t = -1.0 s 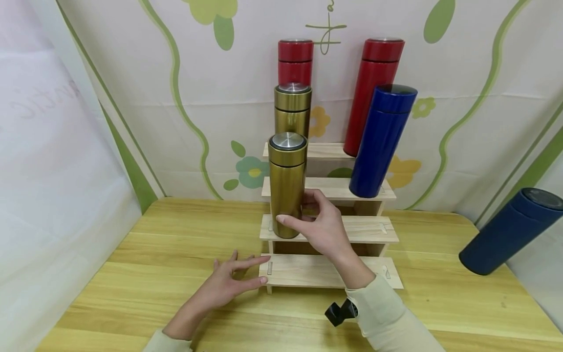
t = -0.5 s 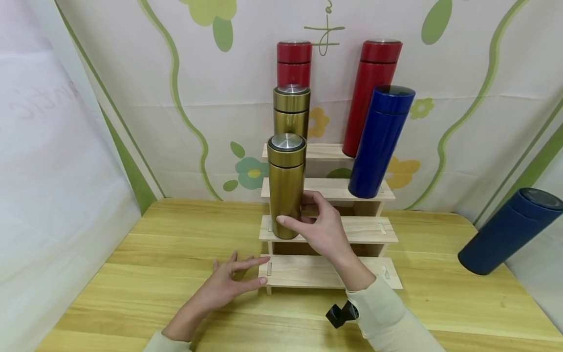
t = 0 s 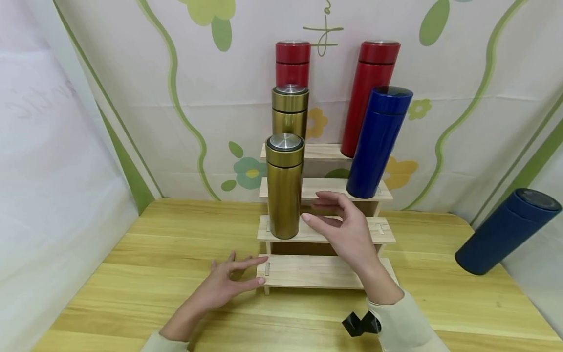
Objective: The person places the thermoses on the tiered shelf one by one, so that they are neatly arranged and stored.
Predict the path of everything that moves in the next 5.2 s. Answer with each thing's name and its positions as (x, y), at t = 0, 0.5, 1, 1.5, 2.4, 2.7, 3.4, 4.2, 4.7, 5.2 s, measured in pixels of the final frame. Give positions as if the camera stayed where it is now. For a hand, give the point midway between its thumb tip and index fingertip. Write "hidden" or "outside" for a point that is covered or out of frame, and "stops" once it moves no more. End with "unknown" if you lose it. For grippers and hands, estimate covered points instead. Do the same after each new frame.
matte navy blue thermos: (507, 232) (507, 232) (507, 232) (507, 232) (507, 232) (507, 232) (514, 233) (510, 231) (511, 231) (514, 222)
right hand: (312, 205) (354, 207) (399, 209) (449, 208) (552, 231) (532, 236) (503, 239) (502, 241) (503, 241) (503, 233)

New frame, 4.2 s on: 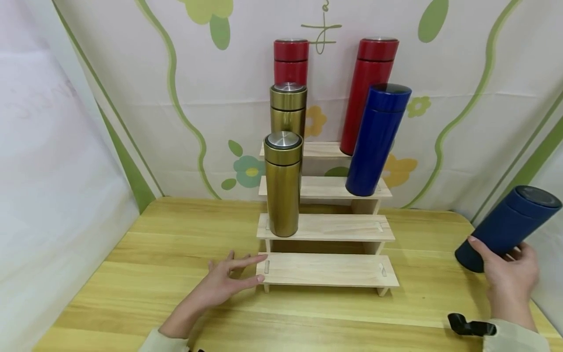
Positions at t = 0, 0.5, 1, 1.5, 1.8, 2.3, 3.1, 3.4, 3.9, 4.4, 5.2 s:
matte navy blue thermos: (507, 229) (508, 229) (510, 219) (506, 208) (495, 201) (476, 197) (441, 188) (432, 183) (417, 181) (403, 181) (386, 184)
right hand: (501, 238) (503, 238) (502, 230) (496, 219) (482, 213) (461, 210) (429, 202) (420, 197) (406, 196) (393, 195) (378, 196)

